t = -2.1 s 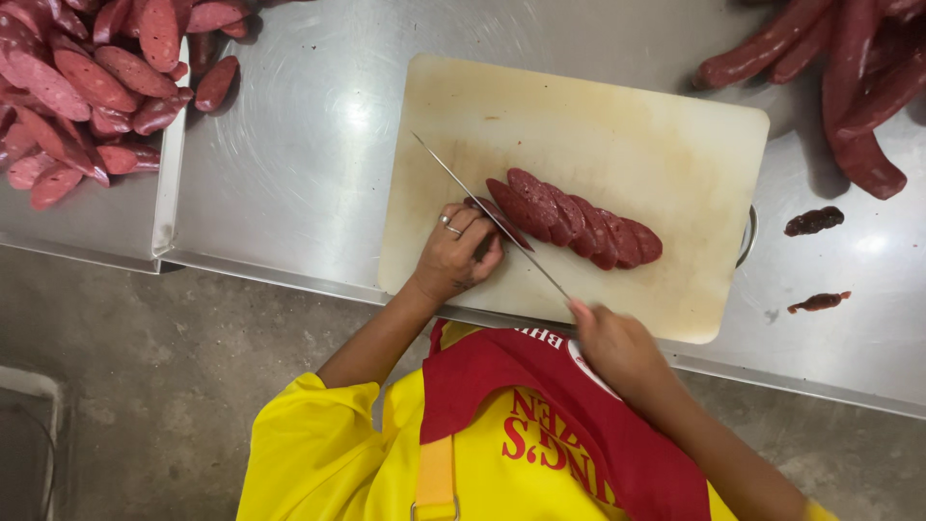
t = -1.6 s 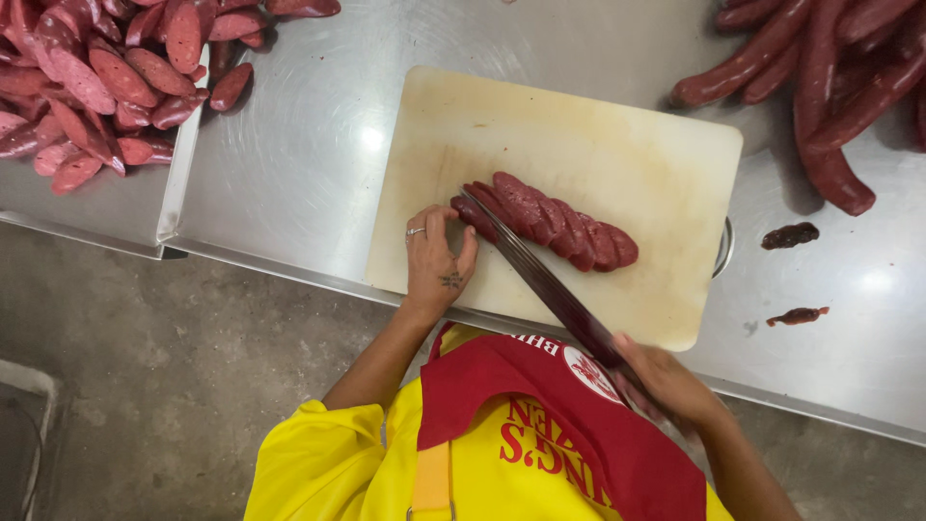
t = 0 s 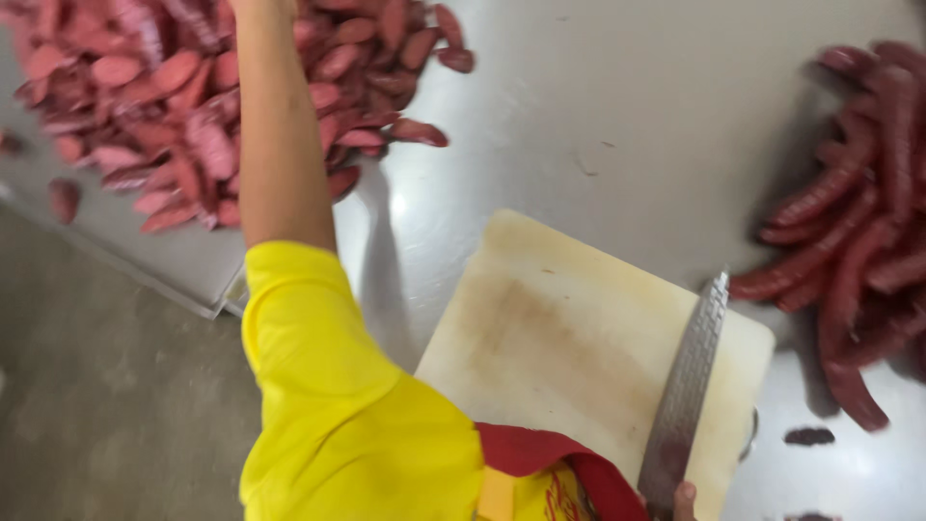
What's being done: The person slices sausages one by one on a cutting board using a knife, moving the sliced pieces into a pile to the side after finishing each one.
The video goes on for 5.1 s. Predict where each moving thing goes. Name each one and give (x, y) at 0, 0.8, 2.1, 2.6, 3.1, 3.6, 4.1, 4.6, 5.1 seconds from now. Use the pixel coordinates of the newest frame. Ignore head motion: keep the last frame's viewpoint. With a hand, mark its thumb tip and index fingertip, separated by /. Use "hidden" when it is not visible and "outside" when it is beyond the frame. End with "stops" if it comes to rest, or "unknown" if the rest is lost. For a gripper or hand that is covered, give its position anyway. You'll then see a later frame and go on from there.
long kitchen knife: (686, 391) (709, 480) (633, 399) (592, 359) (602, 400) (602, 427) (703, 468) (689, 483) (598, 385)
red sausage: (836, 318) (785, 320) (528, 347) (528, 350) (520, 345) (519, 350) (537, 346) stops
left hand: (313, 3)/(310, 3) (818, 266)/(827, 265) (566, 398)/(583, 364) (602, 405)/(607, 374) (597, 405)/(599, 383) (596, 404)/(601, 376) (611, 398)/(620, 373) (596, 398)/(603, 396) (598, 401)/(596, 390)
right hand: (699, 477)/(648, 499) outside (670, 511)/outside (612, 452)/(624, 476) (596, 490)/(607, 520) outside outside outside (675, 461)/(673, 451)

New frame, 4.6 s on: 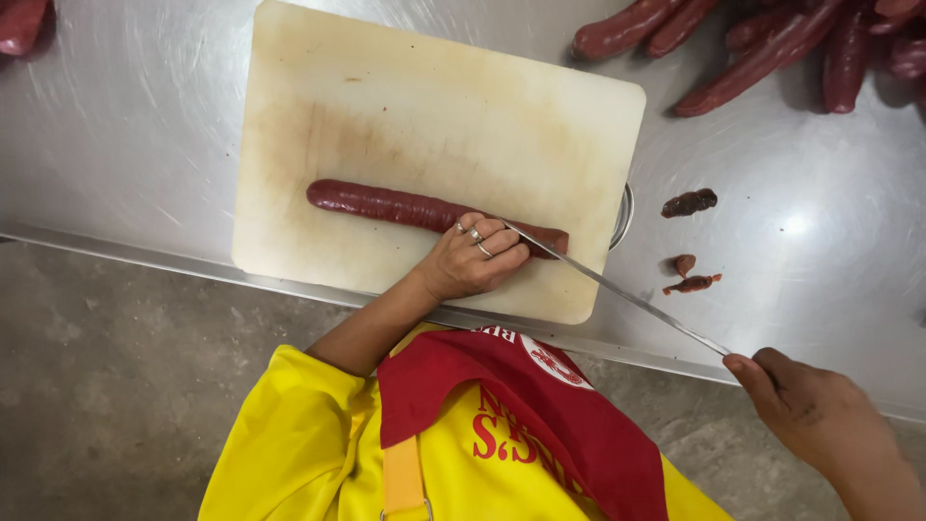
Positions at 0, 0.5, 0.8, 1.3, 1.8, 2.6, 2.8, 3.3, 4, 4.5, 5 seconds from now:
long kitchen knife: (629, 297) (522, 234) (592, 292) (555, 254) (458, 178) (496, 207) (557, 259) (467, 191) (431, 181) (525, 251) (444, 204)
red sausage: (437, 216) (437, 215) (443, 214) (456, 216) (464, 210) (474, 205) (477, 202) (478, 200) (486, 202) stops
left hand: (516, 254)/(521, 250) (517, 257)/(510, 248) (511, 255)/(510, 243) (500, 246)/(492, 234) (501, 242)/(495, 229) (471, 229)/(461, 216) (470, 228)/(459, 217) (460, 224)/(446, 211) (461, 226)/(448, 216) (435, 230)/(418, 215) (410, 229)/(404, 213)
right hand: (724, 359)/(742, 374) (610, 287)/(608, 275) (673, 357)/(680, 363) (638, 319)/(654, 335) (547, 244)/(561, 250) (574, 258)/(591, 287) (636, 328)/(653, 321) (551, 252)/(562, 264) (514, 239)/(532, 258) (612, 315)/(616, 310) (532, 264)/(545, 275)

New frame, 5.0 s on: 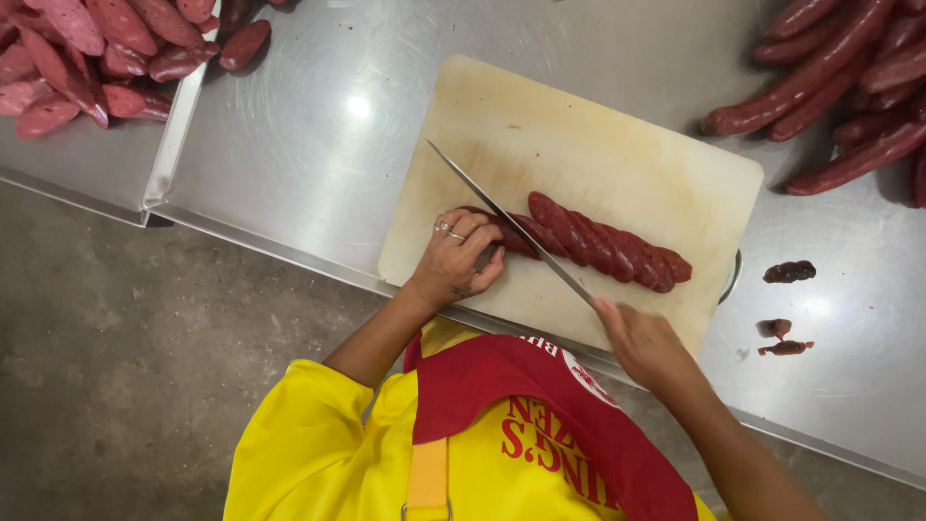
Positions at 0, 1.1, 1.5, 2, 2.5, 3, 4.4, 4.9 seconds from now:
long kitchen knife: (524, 234) (551, 278) (432, 169) (444, 185) (519, 256) (652, 291) (490, 28) (707, 265)
red sausage: (572, 237) (577, 233) (575, 233) (556, 221) (549, 226) (568, 230) hidden hidden
left hand: (499, 251)/(502, 235) (486, 239)/(481, 225) (482, 237)/(478, 222) (489, 265)/(487, 249) (479, 246)/(478, 237) (533, 173)/(513, 142) unknown
right hand: (601, 307)/(606, 321) (628, 353)/(640, 368) (504, 244)/(522, 251) (510, 241)/(531, 275) (589, 300)/(609, 351) (688, 360)/(652, 410) (577, 137)/(555, 209) (695, 365)/(637, 379)

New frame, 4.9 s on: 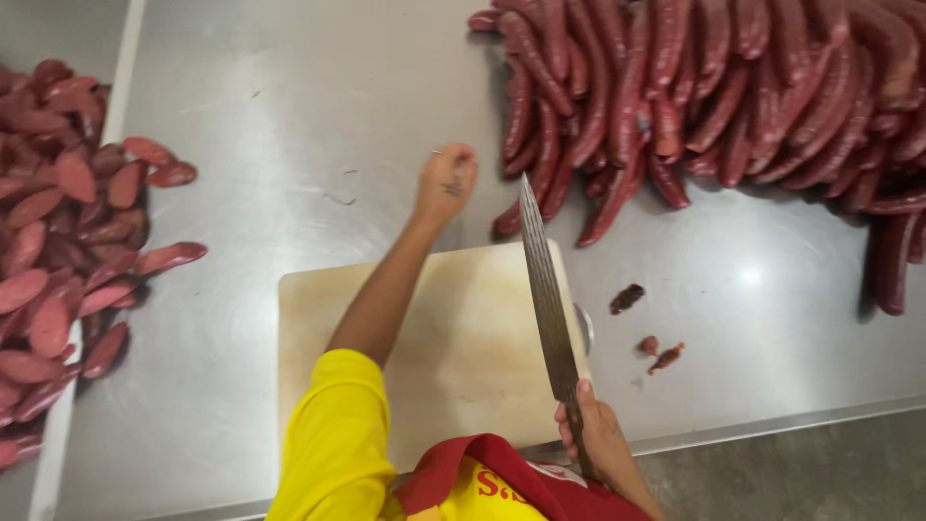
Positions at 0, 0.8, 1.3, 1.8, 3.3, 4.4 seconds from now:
long kitchen knife: (547, 304) (581, 288) (501, 348) (524, 375) (454, 345) (492, 369)
red sausage: (541, 191) (464, 342) (420, 346) (393, 347) (393, 349) (401, 346)
left hand: (474, 167)/(468, 159) (455, 363)/(443, 334) (451, 365)/(465, 347) (461, 369)/(451, 363) (446, 368)/(437, 361) (443, 369)/(435, 359)
right hand: (586, 380)/(562, 418) (627, 381)/(598, 410) (576, 393)/(588, 419) (606, 398)/(626, 411) (536, 370)/(544, 379) (586, 401)/(576, 394)

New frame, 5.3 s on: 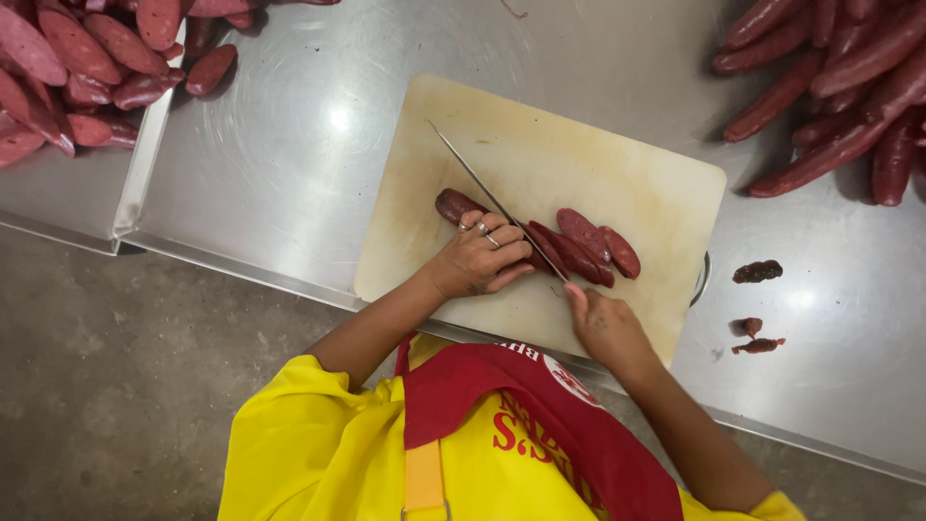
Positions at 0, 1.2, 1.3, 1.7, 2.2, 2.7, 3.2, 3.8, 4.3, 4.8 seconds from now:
long kitchen knife: (509, 217) (574, 300) (557, 284) (499, 197) (494, 194) (545, 267) (500, 191) (658, 287) (572, 282) outside
red sausage: (532, 243) (569, 252) (568, 250) (581, 252) (588, 251) (595, 250) (602, 250) (601, 223) (533, 196) hidden
left hand: (526, 267)/(527, 254) (514, 261)/(515, 251) (512, 262)/(513, 252) (504, 259)/(514, 247) (512, 255)/(518, 240) (515, 244)/(518, 228) (509, 235)/(511, 221) (588, 194)/(570, 163) (571, 202)/(510, 151) unknown
right hand: (579, 290)/(588, 317) (664, 405)/(646, 364) (636, 380)/(624, 349) (562, 279)/(563, 289) (550, 278)/(561, 298) (603, 354)/(611, 369) (555, 265)/(563, 292) (698, 353)/(660, 397) (603, 305)/(585, 354) outside/(219, 33)

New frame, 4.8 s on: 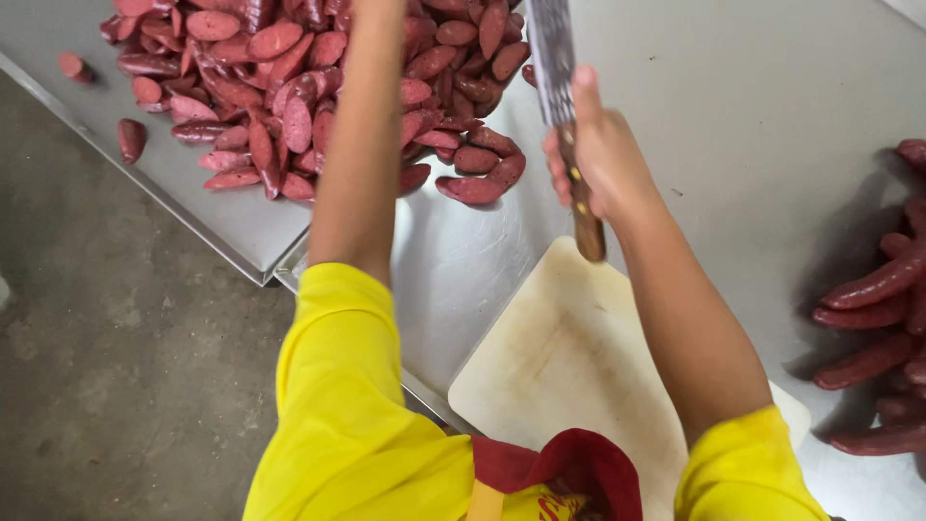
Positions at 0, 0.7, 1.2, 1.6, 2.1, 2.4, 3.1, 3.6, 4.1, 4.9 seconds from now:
long kitchen knife: (553, 51) (690, 360) (728, 417) (841, 498) outside outside outside (681, 487) (658, 519) (644, 498)
red sausage: hidden hidden hidden outside outside outside (645, 441) (657, 436) (629, 412) (619, 403)
right hand: (591, 85)/(561, 165) (694, 451)/(648, 475) (723, 506)/(670, 515) outside outside outside outside outside outside outside

